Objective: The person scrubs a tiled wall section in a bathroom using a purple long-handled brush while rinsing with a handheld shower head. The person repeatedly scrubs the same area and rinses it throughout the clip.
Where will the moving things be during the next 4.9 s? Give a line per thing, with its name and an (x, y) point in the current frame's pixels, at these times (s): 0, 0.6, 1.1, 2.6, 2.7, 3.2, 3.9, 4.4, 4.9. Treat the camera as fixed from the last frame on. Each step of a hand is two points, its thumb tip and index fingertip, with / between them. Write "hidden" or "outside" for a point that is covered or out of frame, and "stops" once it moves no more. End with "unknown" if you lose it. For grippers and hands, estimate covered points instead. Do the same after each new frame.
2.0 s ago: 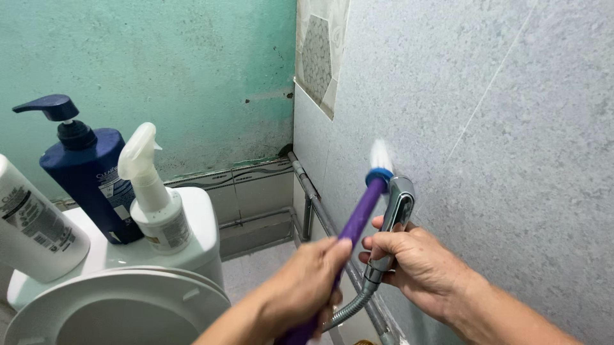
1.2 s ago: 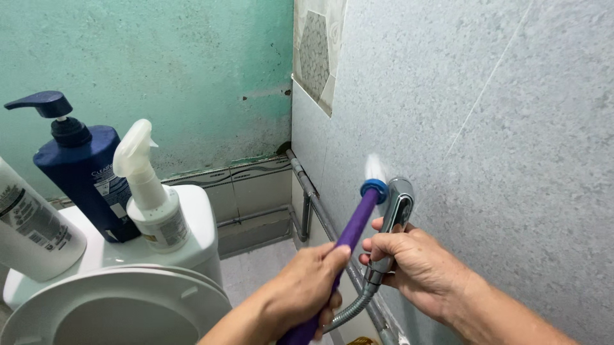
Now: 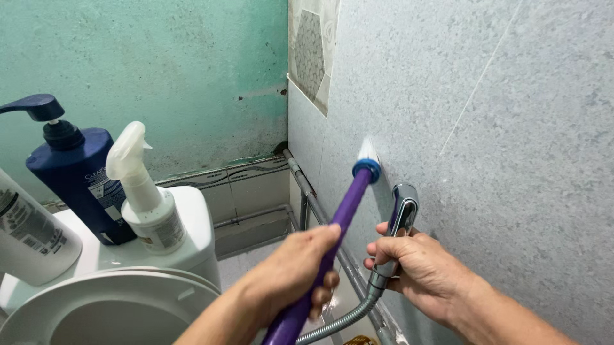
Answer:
purple long-handled brush: (335, 233) (334, 222) (338, 218) (346, 231) (345, 218) (345, 216) (333, 220) (330, 211) (326, 201)
chrome handheld shower head: (396, 228) (391, 219) (392, 216) (394, 216) (391, 213) (387, 209) (374, 197) (378, 201) (379, 203)
left hand: (333, 231)/(341, 251) (342, 219)/(349, 232) (346, 218)/(353, 231) (351, 226)/(363, 240) (351, 216)/(361, 236) (350, 216)/(359, 235) (338, 219)/(346, 222) (350, 220)/(336, 185) (338, 202)/(331, 183)
right hand: (373, 249)/(380, 231) (369, 237)/(375, 223) (370, 233)/(373, 217) (372, 236)/(377, 220) (369, 233)/(373, 217) (365, 228)/(367, 214) (352, 223)/(353, 205) (357, 219)/(359, 198) (355, 226)/(361, 202)

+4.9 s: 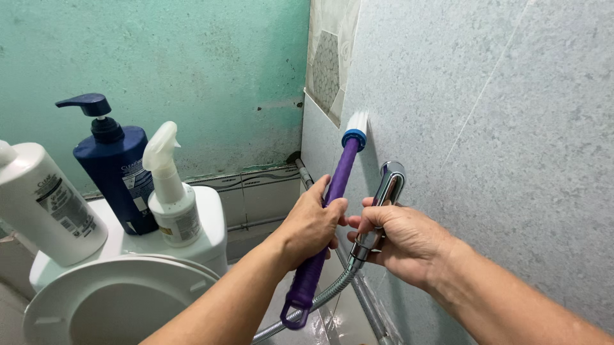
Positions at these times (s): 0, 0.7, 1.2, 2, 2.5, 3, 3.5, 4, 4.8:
purple long-handled brush: (332, 201) (337, 206) (336, 214) (338, 241) (334, 269) (338, 272) (340, 227) (326, 220) (335, 224)
chrome handheld shower head: (381, 205) (379, 212) (382, 212) (391, 225) (389, 242) (396, 246) (395, 212) (387, 197) (389, 199)
left hand: (343, 202)/(337, 186) (342, 207)/(350, 207) (340, 211)/(348, 210) (331, 251)/(341, 235) (335, 273)/(347, 264) (344, 274)/(352, 270) (342, 230)/(352, 218) (332, 216)/(335, 204) (341, 221)/(350, 212)
right hand: (358, 224)/(364, 205) (358, 232)/(361, 215) (360, 230)/(364, 214) (368, 239)/(375, 224) (366, 252)/(371, 240) (372, 258)/(377, 244) (369, 232)/(377, 211) (364, 217)/(370, 198) (363, 220)/(367, 201)

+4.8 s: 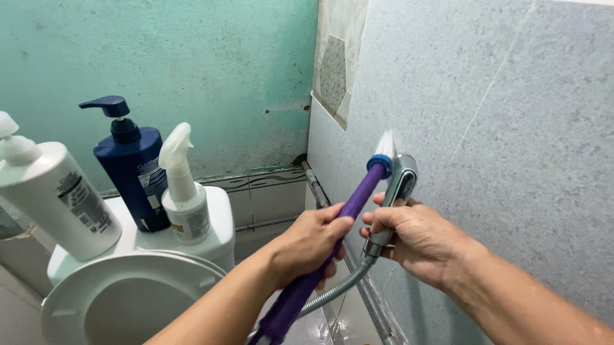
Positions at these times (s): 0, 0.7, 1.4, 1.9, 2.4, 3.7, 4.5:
purple long-handled brush: (342, 220) (326, 209) (310, 207) (376, 175) (400, 195) (388, 208) (389, 212)
chrome handheld shower head: (393, 197) (365, 185) (333, 176) (321, 185) (306, 173) (314, 165) (318, 165)
left hand: (347, 218)/(356, 210) (366, 230)/(359, 237) (329, 218)/(334, 242) (319, 227)/(327, 256) (286, 159)/(316, 200) (292, 151)/(318, 182) (296, 154)/(322, 191)
right hand: (368, 217)/(372, 199) (351, 217)/(355, 195) (311, 224)/(298, 242) (371, 167)/(364, 182) (398, 198)/(394, 206) (384, 200)/(379, 211) (381, 200)/(378, 214)

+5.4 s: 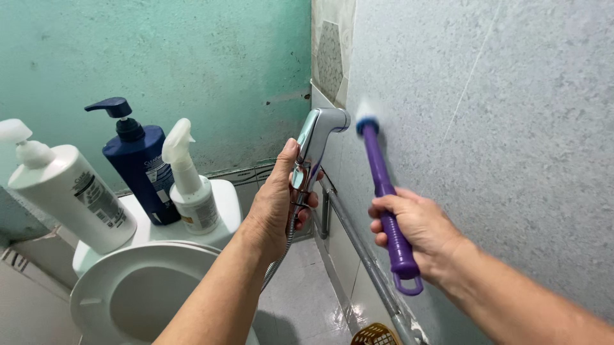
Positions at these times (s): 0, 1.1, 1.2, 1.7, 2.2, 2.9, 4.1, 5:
purple long-handled brush: (384, 190) (386, 187) (386, 204) (384, 185) (386, 196) (391, 179) (421, 237) (426, 254)
chrome handheld shower head: (310, 153) (308, 148) (309, 150) (314, 154) (315, 152) (323, 151) (335, 182) (340, 181)
left hand: (287, 144)/(320, 184) (286, 138)/(318, 179) (287, 138)/(319, 180) (295, 145)/(323, 185) (293, 143)/(323, 182) (303, 139)/(327, 181) (320, 166)/(338, 210) (319, 168)/(339, 209)
right hand: (376, 203)/(376, 202) (379, 194)/(380, 202) (381, 205)/(380, 216) (381, 197)/(381, 190) (379, 205)/(382, 199) (385, 188)/(380, 185) (412, 245)/(411, 249) (425, 260)/(423, 261)

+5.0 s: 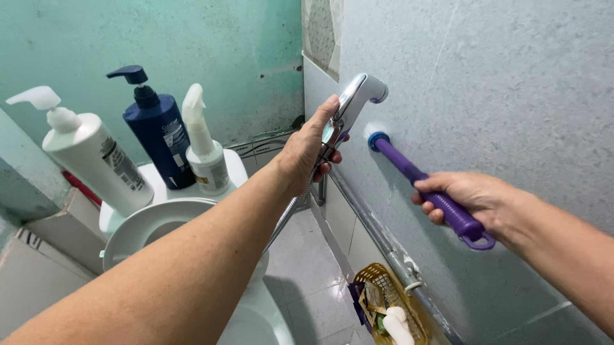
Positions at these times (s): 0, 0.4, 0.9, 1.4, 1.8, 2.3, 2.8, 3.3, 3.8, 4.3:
purple long-handled brush: (419, 179) (431, 190) (489, 175) (475, 206) (467, 195) (425, 145) (420, 115) (415, 135) (413, 143) (407, 129)
chrome handheld shower head: (346, 113) (343, 108) (345, 106) (360, 117) (364, 119) (347, 108) (338, 109) (337, 107) (329, 99) (304, 84)
left hand: (330, 99)/(345, 142) (326, 96)/(345, 137) (327, 93)/(349, 134) (343, 99)/(364, 143) (346, 105)/(366, 150) (329, 95)/(354, 138) (323, 95)/(346, 138) (319, 95)/(342, 136) (310, 86)/(336, 129) (288, 74)/(313, 103)
right hand: (419, 181)/(416, 188) (437, 194)/(433, 192) (502, 200)/(508, 176) (485, 218)/(486, 203) (474, 204)/(471, 190) (423, 152)/(422, 153) (427, 124)/(422, 128) (412, 141)/(409, 137) (409, 141)/(410, 142) (401, 131)/(405, 137)

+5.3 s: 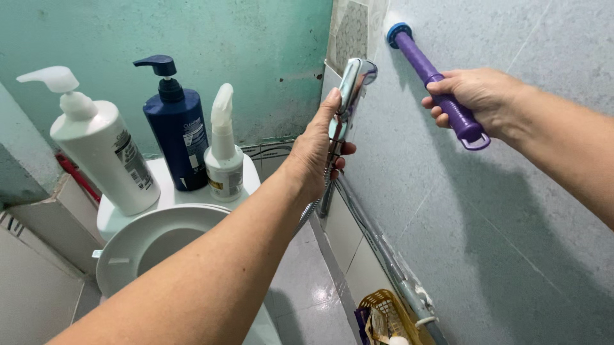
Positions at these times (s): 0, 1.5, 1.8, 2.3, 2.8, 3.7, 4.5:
purple long-handled brush: (433, 79) (420, 192) (423, 200) (457, 196) (468, 212) (470, 212) (449, 179)
chrome handheld shower head: (346, 102) (359, 126) (363, 133) (373, 140) (381, 147) (399, 153) (384, 147)
left hand: (333, 93)/(349, 122) (346, 114)/(359, 150) (349, 120)/(364, 159) (359, 130)/(372, 171) (370, 136)/(383, 174) (387, 144)/(395, 185) (372, 137)/(381, 178)
right hand: (433, 93)/(430, 95) (415, 193)/(414, 199) (417, 201)/(417, 203) (456, 211)/(462, 190) (468, 233)/(474, 206) (467, 229)/(473, 204) (449, 189)/(449, 183)

